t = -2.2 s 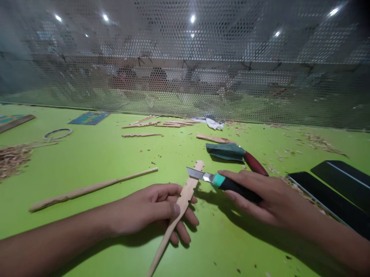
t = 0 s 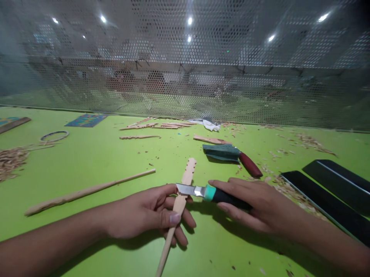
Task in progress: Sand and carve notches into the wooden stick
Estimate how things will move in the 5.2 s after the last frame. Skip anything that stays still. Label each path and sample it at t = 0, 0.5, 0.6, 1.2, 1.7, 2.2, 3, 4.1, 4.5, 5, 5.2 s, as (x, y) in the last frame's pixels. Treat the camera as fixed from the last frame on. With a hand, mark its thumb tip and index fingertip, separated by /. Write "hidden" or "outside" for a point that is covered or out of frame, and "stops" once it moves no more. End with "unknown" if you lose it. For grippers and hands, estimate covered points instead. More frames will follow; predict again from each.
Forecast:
flat notched wooden stick: (179, 205) (179, 205) (179, 205) (178, 205) (178, 205) (178, 206) (176, 206) (172, 205) stops
black and teal utility knife: (220, 196) (219, 194) (221, 189) (219, 197) (219, 196) (218, 198) (220, 201) (215, 204) stops
left hand: (186, 220)/(196, 204) (185, 218)/(195, 203) (185, 218)/(195, 204) (183, 218)/(196, 204) (184, 216)/(193, 206) (183, 217)/(191, 209) (181, 218)/(189, 211) (184, 218)/(182, 217) (184, 216)/(186, 208) (184, 213)/(183, 212) (185, 214)/(184, 212)
right hand: (223, 203)/(207, 188) (223, 199)/(210, 183) (225, 195)/(212, 178) (222, 206)/(207, 190) (222, 204)/(209, 186) (221, 206)/(209, 202) (223, 210)/(207, 194) (218, 215)/(202, 200) (217, 211)/(204, 193) (217, 213)/(202, 195) (218, 213)/(203, 196)

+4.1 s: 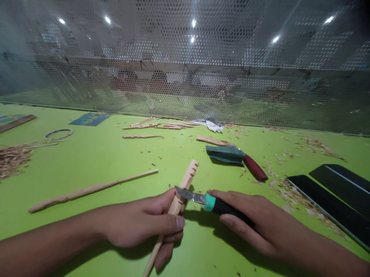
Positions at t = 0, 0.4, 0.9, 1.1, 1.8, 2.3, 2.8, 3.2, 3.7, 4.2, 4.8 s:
black and teal utility knife: (219, 207) (218, 204) (218, 206) (218, 206) (218, 204) (217, 201) (223, 191) (224, 187) (233, 187) (228, 194) (229, 185)
left hand: (187, 221)/(185, 219) (188, 219)/(189, 210) (188, 216)/(186, 214) (188, 217)/(187, 214) (192, 215)/(193, 206) (193, 220)/(191, 206) (193, 219)/(193, 200) (192, 219)/(190, 200) (192, 219)/(188, 205) (191, 212)/(185, 216) (194, 219)/(184, 221)
right hand: (222, 218)/(206, 202) (221, 214)/(208, 195) (220, 216)/(206, 197) (222, 217)/(206, 199) (220, 213)/(206, 197) (220, 211)/(209, 192) (225, 199)/(214, 183) (222, 195)/(217, 182) (228, 192)/(231, 191) (222, 201)/(221, 201) (224, 193)/(218, 187)

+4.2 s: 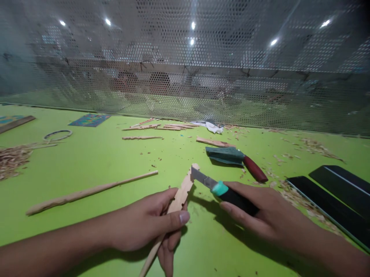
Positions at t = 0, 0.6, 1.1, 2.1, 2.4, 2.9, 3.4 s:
flat notched wooden stick: (175, 208) (175, 211) (175, 213) (178, 217) stops
black and teal utility knife: (228, 195) (230, 187) (224, 205) (237, 184) (227, 192) (222, 193) (223, 193)
left hand: (192, 214)/(185, 218) (195, 221)/(184, 223) (195, 224)/(184, 224) (200, 229)/(188, 230) (200, 232)/(187, 236) stops
right hand: (222, 202)/(221, 202) (225, 194)/(218, 188) (220, 216)/(214, 213) (224, 192)/(222, 191) (217, 202)/(212, 198) (213, 202)/(210, 201) (217, 203)/(212, 202)

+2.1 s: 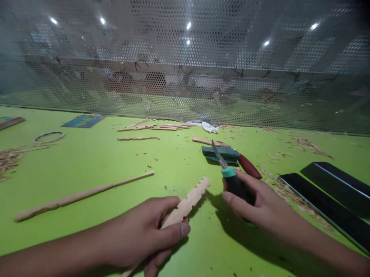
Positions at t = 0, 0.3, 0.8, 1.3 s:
black and teal utility knife: (232, 183) (222, 191) (218, 192) (219, 192)
left hand: (195, 229)/(184, 230) (196, 232)/(184, 237) stops
right hand: (219, 191)/(218, 190) (213, 201)/(208, 197) (209, 201)/(206, 200) (212, 202)/(208, 201)

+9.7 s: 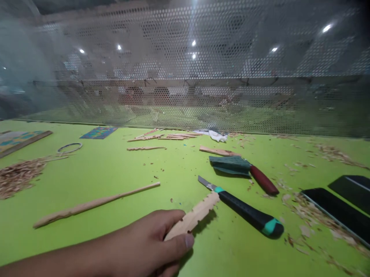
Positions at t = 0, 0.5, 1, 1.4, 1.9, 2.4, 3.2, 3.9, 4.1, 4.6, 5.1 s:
flat notched wooden stick: (180, 229) (180, 229) (187, 216) (176, 214) (177, 215) (173, 221) (174, 220) (175, 225) (175, 224) (175, 221) (174, 219)
black and teal utility knife: (238, 206) (238, 206) (238, 206) (233, 200) (233, 196) (224, 219) (221, 223) (232, 209) (224, 224) (221, 231) (220, 230)
left hand: (204, 235)/(186, 250) (202, 243)/(185, 249) (193, 215)/(184, 244) (184, 206)/(190, 218) (191, 211)/(189, 224) (207, 233)/(195, 230) (201, 216)/(198, 227) (206, 236)/(194, 232) (207, 236)/(197, 230) (205, 226)/(191, 243) (205, 225)/(187, 241)

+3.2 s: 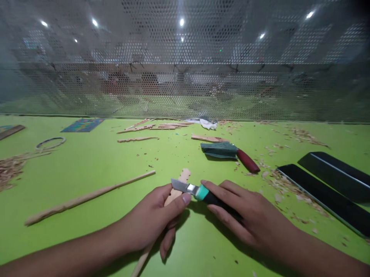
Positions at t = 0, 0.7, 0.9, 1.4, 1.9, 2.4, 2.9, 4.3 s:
black and teal utility knife: (212, 199) (221, 187) (214, 200) (212, 205) (211, 204) (209, 202) (218, 188) (219, 194)
left hand: (195, 195)/(192, 205) (200, 210)/(188, 209) (201, 210)/(191, 207) (198, 202)/(186, 218) (199, 201)/(183, 217) (196, 192)/(182, 213) (194, 191)/(181, 209) (190, 208)/(185, 213)
right hand: (213, 204)/(199, 183) (222, 193)/(209, 177) (217, 207)/(201, 188) (214, 213)/(199, 192) (212, 212)/(198, 189) (209, 212)/(197, 188) (221, 194)/(209, 174) (220, 202)/(206, 183)

